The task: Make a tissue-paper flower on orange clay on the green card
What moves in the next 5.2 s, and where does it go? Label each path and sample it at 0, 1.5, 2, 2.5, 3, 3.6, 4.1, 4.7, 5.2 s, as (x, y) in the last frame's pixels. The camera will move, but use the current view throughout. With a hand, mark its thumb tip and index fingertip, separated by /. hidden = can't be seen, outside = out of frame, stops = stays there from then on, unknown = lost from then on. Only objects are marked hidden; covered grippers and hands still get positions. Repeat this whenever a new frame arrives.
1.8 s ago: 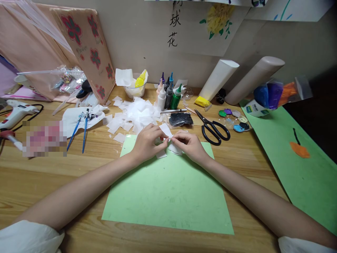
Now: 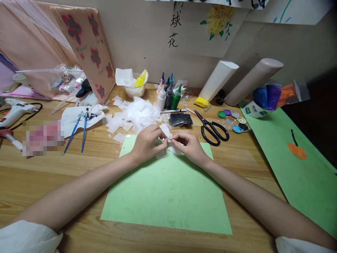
white layered tissue square: (168, 139) (169, 140) (169, 140) (168, 140) (168, 140) (166, 135) (163, 131) (167, 134) (171, 134)
left hand: (166, 139)/(165, 141) (167, 139)/(165, 141) (167, 139)/(165, 141) (166, 140)/(165, 141) (166, 141)/(165, 142) (142, 118)/(141, 117) (156, 124)/(155, 128) (166, 138)/(163, 132) (165, 133)/(165, 130)
right hand: (170, 140)/(171, 144) (170, 141)/(169, 143) (170, 141)/(169, 143) (170, 141)/(169, 144) (170, 141)/(170, 144) (172, 139)/(173, 143) (171, 140)/(167, 136) (173, 138)/(172, 139) (175, 134)/(175, 133)

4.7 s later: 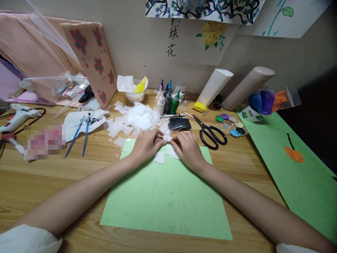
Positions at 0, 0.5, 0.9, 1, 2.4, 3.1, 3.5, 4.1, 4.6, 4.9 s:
white layered tissue square: (167, 138) (170, 138) (168, 138) (169, 139) (168, 145) stops
left hand: (165, 142)/(163, 136) (165, 137)/(164, 134) (164, 136)/(162, 138) (165, 137)/(162, 136) (166, 143)/(162, 147) (166, 144)/(163, 147) (167, 145)/(164, 147) (168, 145)/(166, 146) stops
right hand: (172, 142)/(171, 143) (174, 138)/(174, 137) (171, 142)/(170, 144) (171, 141)/(171, 144) (169, 147)/(168, 149) (169, 146)/(167, 149) (169, 146)/(168, 150) stops

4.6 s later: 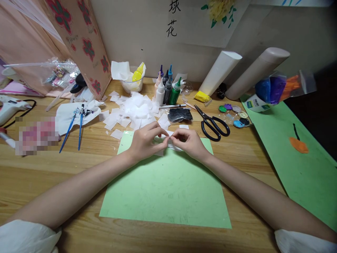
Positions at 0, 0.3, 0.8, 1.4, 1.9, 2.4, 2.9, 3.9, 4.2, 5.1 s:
white layered tissue square: (170, 137) (169, 138) (168, 135) (164, 127) (168, 133) (168, 133) (166, 130) (168, 138) (167, 137) (170, 135)
left hand: (167, 138)/(167, 137) (167, 138)/(167, 139) (161, 133)/(161, 133) (156, 124)/(156, 125) (157, 125)/(157, 127) (167, 132)/(163, 133) (145, 116)/(141, 114) (165, 136)/(164, 137) (164, 136)/(164, 136) (167, 136)/(166, 133)
right hand: (170, 139)/(170, 142) (169, 139)/(170, 143) (171, 139)/(173, 142) (172, 132)/(170, 133) (171, 134)/(173, 139) (170, 133)/(173, 140) (170, 132)/(174, 140) (169, 138)/(167, 141) (168, 139)/(167, 141) (170, 137)/(169, 139)

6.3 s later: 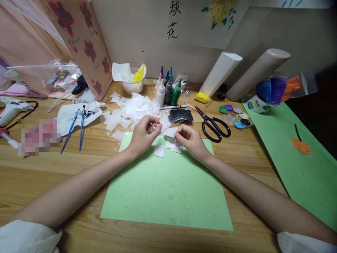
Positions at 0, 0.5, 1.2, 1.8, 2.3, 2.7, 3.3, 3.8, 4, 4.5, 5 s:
thin white tissue layer: hidden hidden hidden hidden hidden hidden hidden (163, 125) (149, 115) hidden hidden
left hand: (162, 127)/(159, 125) (165, 131)/(164, 132) (169, 138)/(167, 136) (167, 136)/(166, 137) (168, 136)/(166, 137) (168, 136)/(167, 138) (167, 137)/(167, 138) (157, 126)/(156, 128) (144, 116)/(146, 113) (169, 145)/(170, 143) (169, 145)/(168, 146)
right hand: (173, 134)/(177, 138) (172, 135)/(174, 139) (171, 135)/(171, 138) (170, 138)/(169, 138) (170, 138)/(170, 138) (170, 139)/(170, 139) (170, 138)/(172, 141) (171, 137)/(175, 141) (172, 136)/(175, 140) (176, 133)/(171, 130) (178, 132)/(174, 133)

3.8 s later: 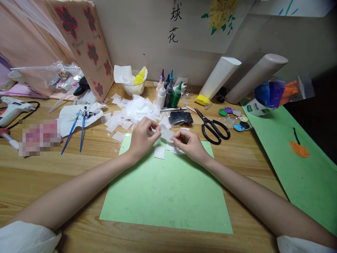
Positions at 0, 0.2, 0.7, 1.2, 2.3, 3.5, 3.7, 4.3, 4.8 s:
thin white tissue layer: (164, 127) (150, 117) hidden hidden hidden hidden hidden hidden hidden
left hand: (157, 128)/(157, 130) (144, 118)/(146, 115) (170, 146)/(170, 145) (170, 147)/(168, 147) (167, 132)/(164, 135) (167, 138)/(165, 136) (167, 138)/(165, 138) stops
right hand: (171, 139)/(175, 143) (172, 138)/(175, 142) (176, 135)/(171, 132) (178, 134)/(174, 135) (171, 136)/(171, 141) (172, 137)/(170, 147) stops

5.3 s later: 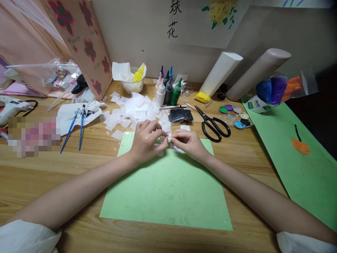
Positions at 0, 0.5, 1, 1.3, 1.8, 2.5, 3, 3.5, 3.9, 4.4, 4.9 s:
white layered tissue square: (170, 138) (170, 138) (164, 132) (167, 129) (169, 134) (169, 136) (169, 136) (163, 139) (169, 134) (165, 133) (167, 127)
left hand: (166, 136)/(166, 137) (168, 137)/(168, 137) (152, 121)/(153, 126) (153, 125)/(152, 132) (168, 137)/(168, 134) (168, 136)/(167, 137) (168, 139)/(168, 137) (156, 122)/(155, 124) (167, 133)/(165, 134) (159, 125)/(158, 127) (152, 123)/(147, 113)
right hand: (170, 139)/(167, 143) (170, 139)/(169, 143) (173, 138)/(174, 142) (174, 135)/(174, 138) (171, 136)/(168, 140) (170, 138)/(168, 141) (171, 138)/(169, 141) (172, 138)/(171, 141) (169, 136)/(171, 140) (172, 136)/(173, 142) (173, 130)/(173, 127)

